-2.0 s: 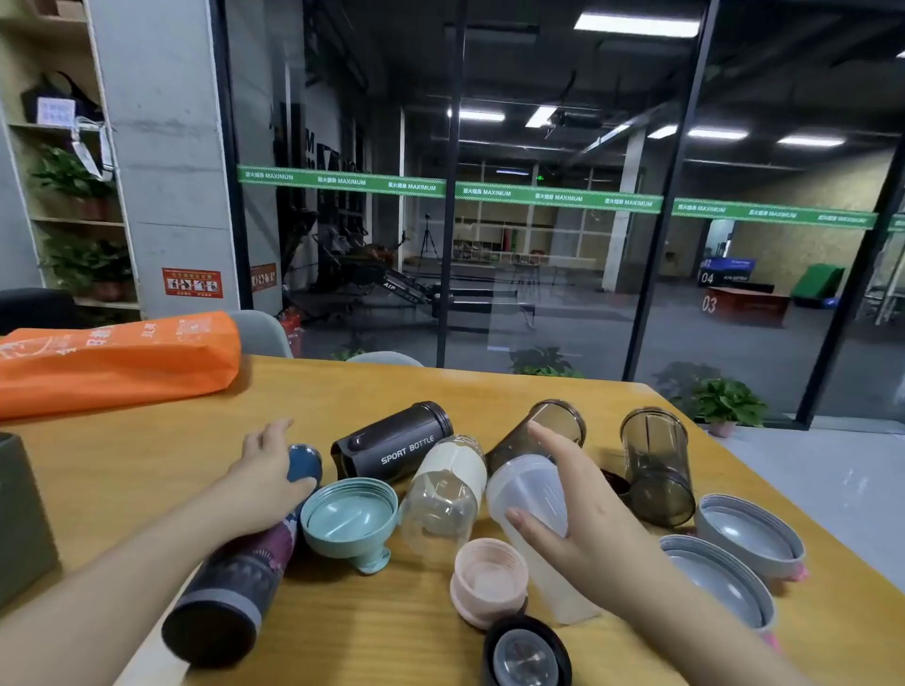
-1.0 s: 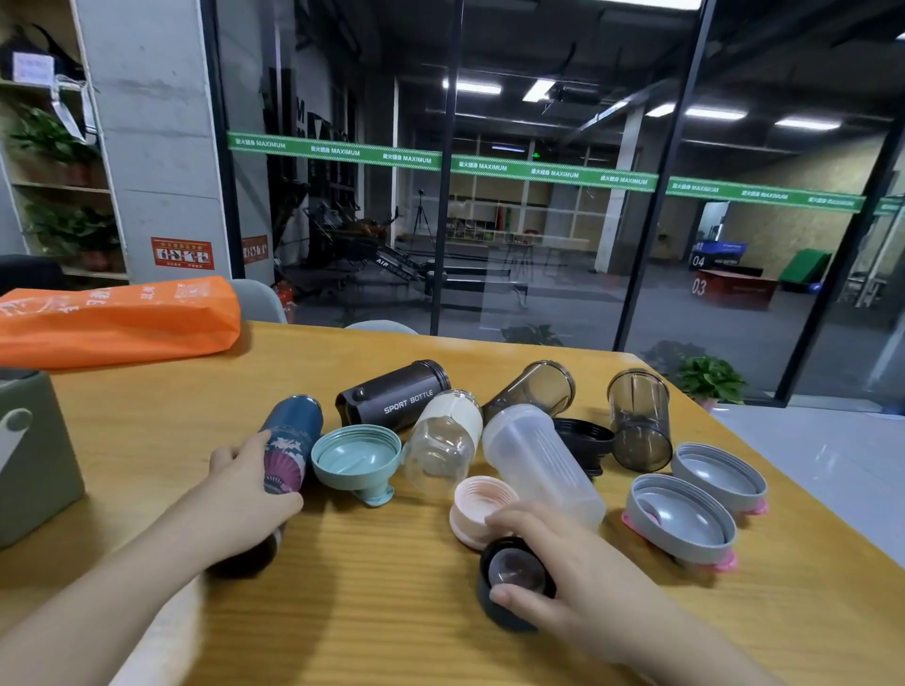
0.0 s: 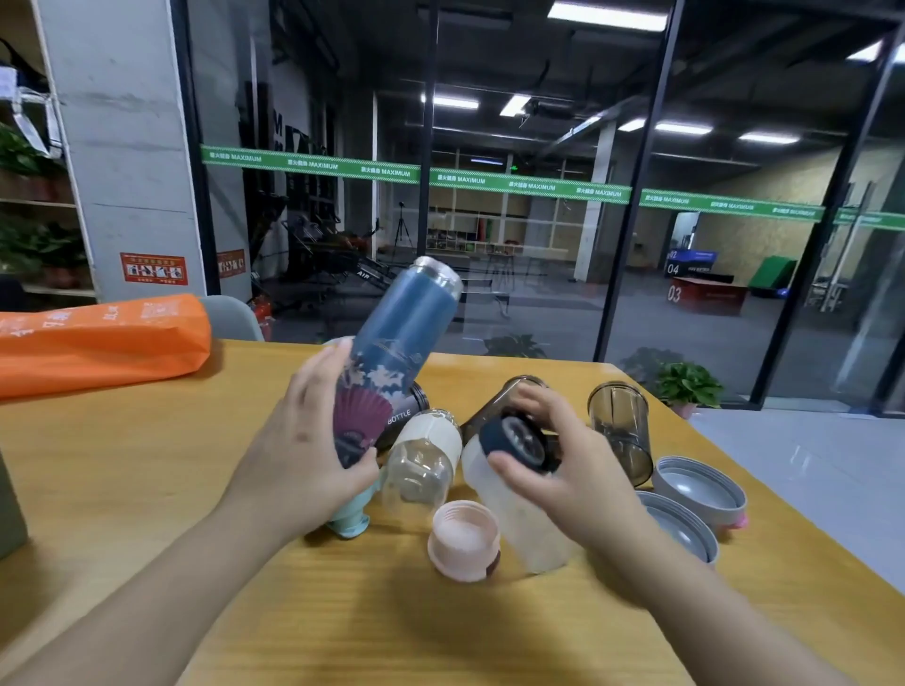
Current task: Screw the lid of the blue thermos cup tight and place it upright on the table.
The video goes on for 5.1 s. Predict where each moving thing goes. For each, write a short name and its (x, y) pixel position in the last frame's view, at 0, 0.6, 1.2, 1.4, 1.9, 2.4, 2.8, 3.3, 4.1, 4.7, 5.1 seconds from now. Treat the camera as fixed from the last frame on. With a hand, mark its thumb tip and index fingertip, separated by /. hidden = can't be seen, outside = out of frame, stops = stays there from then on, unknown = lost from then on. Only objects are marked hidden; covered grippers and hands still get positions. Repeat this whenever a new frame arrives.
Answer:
blue patterned thermos body: (382, 368) (478, 333) (448, 341) (440, 340) (441, 366) (438, 383) (441, 386) (443, 389) (441, 392) stops
blue thermos lid: (515, 441) (587, 323) (581, 315) (576, 313) (563, 329) (544, 336) (545, 350) (548, 361) (546, 365) (545, 364) (548, 370)
left hand: (378, 453)/(347, 337) (493, 384)/(480, 328) (480, 347)/(467, 308) (471, 343)/(467, 315) (467, 382)/(484, 321) (463, 407)/(483, 334) (463, 412)/(487, 333) (465, 413)/(494, 335) (465, 415)/(484, 337) (466, 415)/(486, 338) (465, 420)/(482, 345)
right hand: (485, 461)/(504, 389) (613, 292)/(576, 315) (585, 290)/(571, 298) (585, 291)/(570, 297) (556, 313)/(551, 303) (544, 323)/(528, 307) (536, 331)/(523, 316) (557, 364)/(531, 315) (554, 369)/(532, 322) (550, 345)/(535, 299) (555, 372)/(530, 328)

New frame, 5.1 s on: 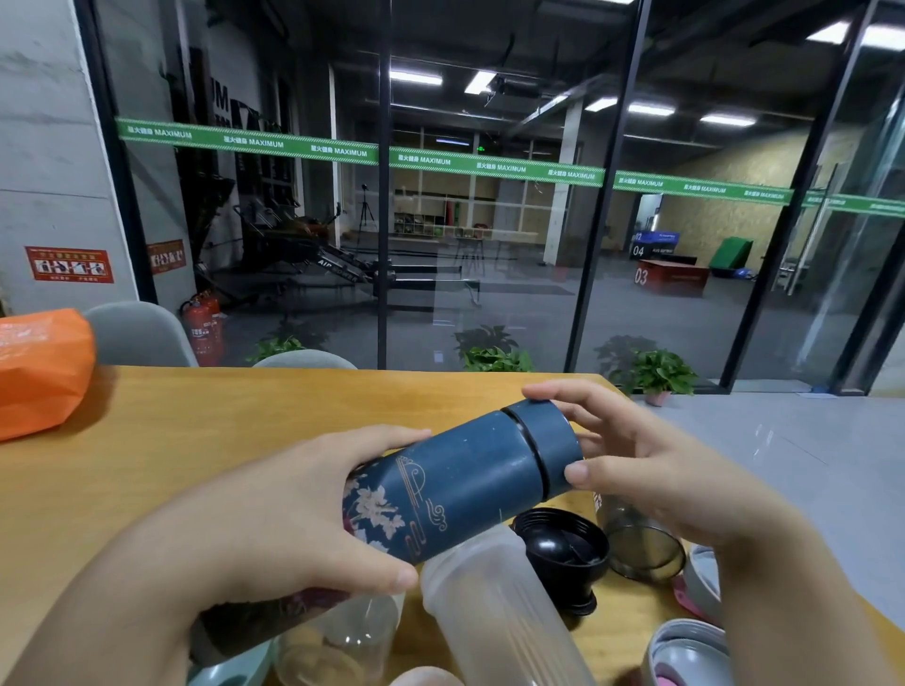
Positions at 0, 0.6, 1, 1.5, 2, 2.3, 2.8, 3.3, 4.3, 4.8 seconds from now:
blue patterned thermos body: (385, 516) (390, 515) (393, 520) (401, 523) (398, 522) (398, 519) (421, 527) (408, 510) (408, 324) (428, 385)
blue thermos lid: (547, 446) (553, 443) (556, 451) (565, 459) (566, 455) (563, 446) (581, 482) (571, 432) (485, 222) (444, 300)
left hand: (418, 588)/(447, 423) (428, 582)/(462, 438) (425, 591)/(462, 434) (435, 594)/(470, 442) (432, 595)/(474, 440) (435, 588)/(479, 439) (458, 595)/(495, 426) (450, 581)/(494, 436) (353, 425)/(330, 347) (336, 450)/(335, 421)
right hand: (568, 478)/(523, 396) (521, 415)/(497, 388) (577, 487)/(525, 408) (530, 404)/(508, 454) (565, 495)/(525, 400) (550, 423)/(516, 405) (543, 423)/(554, 484) (560, 384)/(525, 401) (411, 300)/(453, 259) (409, 349)/(453, 327)

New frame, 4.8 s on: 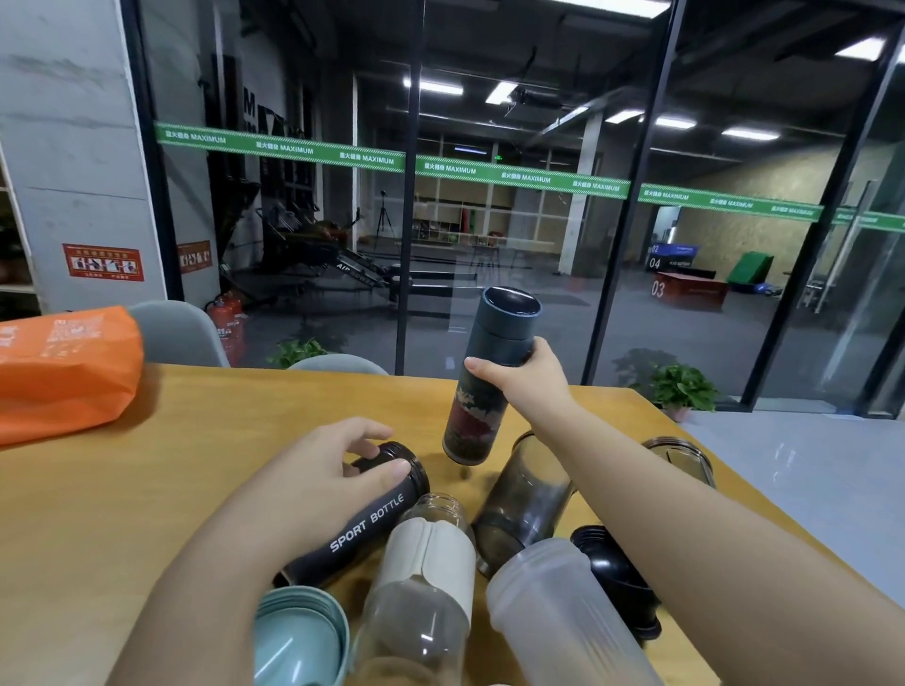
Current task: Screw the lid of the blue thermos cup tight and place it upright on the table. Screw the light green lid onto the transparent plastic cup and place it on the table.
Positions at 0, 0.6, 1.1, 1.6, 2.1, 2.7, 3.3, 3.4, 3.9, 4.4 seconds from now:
blue thermos lid: (508, 313) (496, 322) stops
frosted transparent plastic cup: (570, 629) (570, 629) (570, 629) (570, 629) (570, 629) (570, 629) (584, 635) (590, 630) (602, 539) (563, 427)
light green lid: (297, 642) (297, 642) (297, 642) (297, 642) (297, 642) (297, 642) (306, 675) (306, 676) (364, 559) (428, 396)
left hand: (406, 460)/(403, 430) (354, 472)/(363, 444) (374, 483)/(382, 441) (409, 498)/(411, 449) (458, 510)/(455, 471) outside/(377, 566) outside/(354, 548) outside/(356, 547) (409, 537)/(409, 442) (405, 363)/(428, 377)
right hand: (467, 360)/(506, 338) (460, 367)/(499, 350) (454, 364)/(490, 352) (473, 369)/(520, 353) (512, 495)/(547, 428) (554, 670)/(589, 553) (577, 677)/(607, 558) (585, 671)/(610, 555) (636, 578)/(610, 510) (566, 426)/(585, 388)

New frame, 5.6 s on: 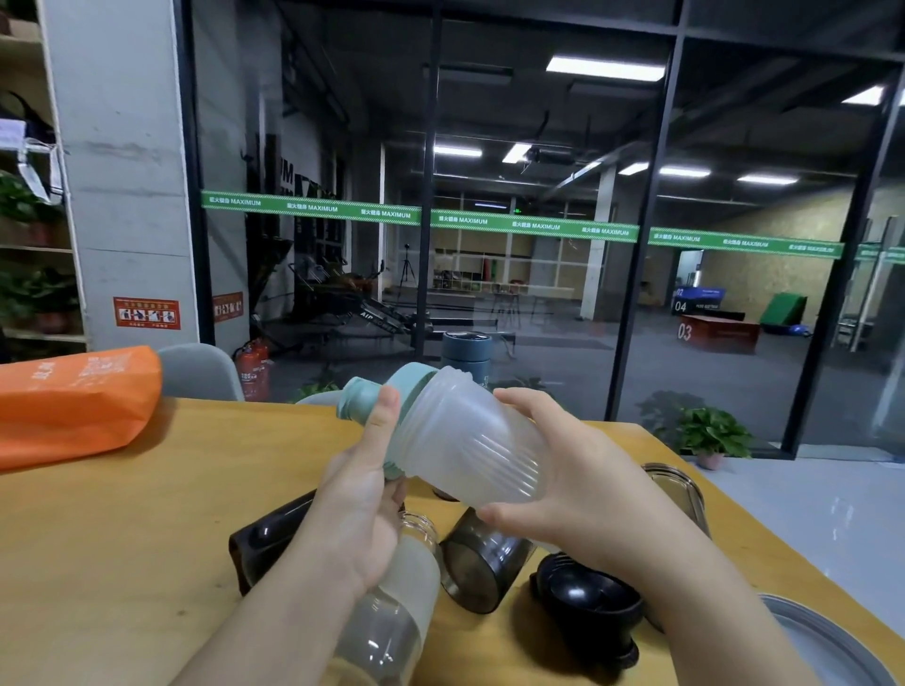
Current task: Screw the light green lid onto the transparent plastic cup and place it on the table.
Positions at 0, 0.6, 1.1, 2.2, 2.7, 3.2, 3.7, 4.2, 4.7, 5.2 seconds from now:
frosted transparent plastic cup: (474, 446) (474, 451) (505, 475) (474, 442) (473, 444) (469, 439) (471, 439) (470, 433) (483, 438) (476, 434)
light green lid: (390, 406) (401, 408) (415, 412) (368, 407) (366, 401) (363, 405) (366, 405) (361, 405) (378, 405) (368, 406)
left hand: (397, 396)/(415, 414) (432, 408)/(421, 413) (442, 427)/(450, 404) (392, 395)/(419, 402) (388, 388)/(411, 392) (384, 388)/(409, 392) (385, 386)/(412, 387) (382, 386)/(402, 386) (397, 392)/(416, 388) (385, 384)/(405, 383)
right hand: (474, 514)/(483, 382) (483, 518)/(470, 392) (500, 492)/(506, 419) (511, 466)/(531, 419) (529, 397)/(521, 415) (500, 486)/(521, 420) (545, 407)/(510, 471) (492, 493)/(525, 399) (548, 404)/(524, 462) (495, 511)/(523, 402)

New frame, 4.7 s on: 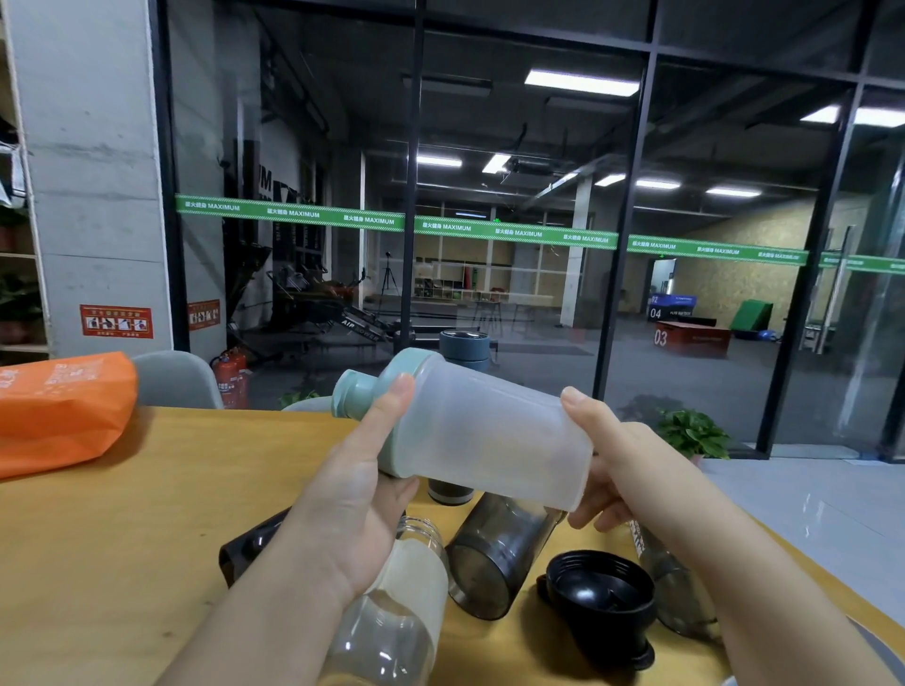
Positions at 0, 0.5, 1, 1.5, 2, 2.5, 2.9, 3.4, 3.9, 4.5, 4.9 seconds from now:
frosted transparent plastic cup: (489, 436) (484, 432) (485, 437) (484, 436) (483, 439) (491, 446) (482, 465) (471, 442) (556, 421) (557, 463) (554, 464)
light green lid: (385, 402) (374, 404) (375, 404) (373, 406) (373, 406) (381, 402) (403, 393) (419, 393) (552, 367) (564, 414) (559, 412)
left hand: (409, 385)/(423, 384) (395, 377)/(411, 379) (398, 380)/(410, 381) (392, 380)/(404, 383) (391, 378)/(407, 385) (395, 384)/(421, 385) (457, 381)/(418, 370) (461, 405)/(428, 351) (438, 458)/(426, 415) (440, 516)/(449, 472) (430, 496)/(440, 461)
right hand: (564, 395)/(535, 458) (511, 509)/(535, 395) (543, 399)/(528, 442) (498, 511)/(525, 379) (517, 472)/(530, 401) (531, 467)/(529, 419) (487, 502)/(508, 384) (452, 467)/(474, 356) (532, 410)/(582, 357) (543, 448)/(571, 429) (537, 441)/(574, 426)

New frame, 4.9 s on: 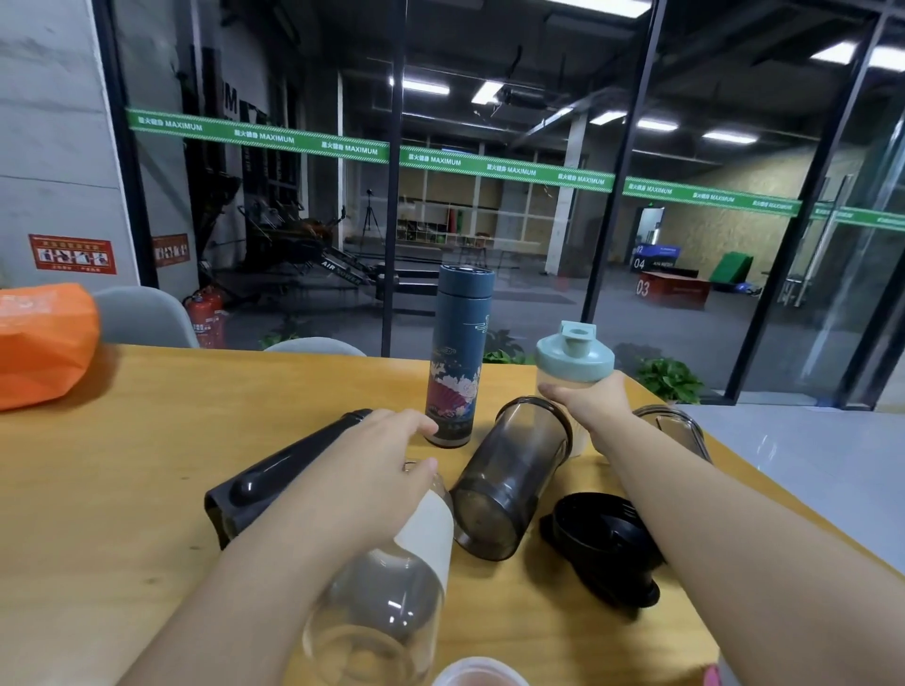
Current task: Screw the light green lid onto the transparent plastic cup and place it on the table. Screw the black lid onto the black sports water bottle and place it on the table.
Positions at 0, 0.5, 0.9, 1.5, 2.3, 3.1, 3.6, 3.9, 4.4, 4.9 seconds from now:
frosted transparent plastic cup: (570, 407) (573, 407) (606, 446) stops
black sport bottle body: (287, 474) (287, 474) (310, 473) (300, 470) (412, 400) (455, 401) (509, 421) (512, 426) (501, 414) (509, 412)
black bottle lid: (604, 543) (604, 543) (604, 543) (606, 557) (620, 522) (666, 338) (647, 337) (613, 349) (588, 347) (619, 374)
left hand: (435, 440)/(444, 404) (358, 440)/(385, 380) (334, 480)/(348, 399) (343, 491)/(325, 397) (447, 425)/(427, 293) (468, 440)/(444, 304) (499, 468)/(497, 326) (490, 481)/(487, 351) (487, 473)/(476, 350) (484, 471)/(486, 352)
right hand: (539, 384)/(577, 370) (546, 381)/(580, 368) (560, 383)/(576, 382) (525, 509)/(577, 440) (555, 486)/(591, 421) (719, 276)/(656, 311) (706, 304)/(645, 340) (659, 316)/(629, 350) (594, 344)/(570, 361) (609, 379)/(570, 392)

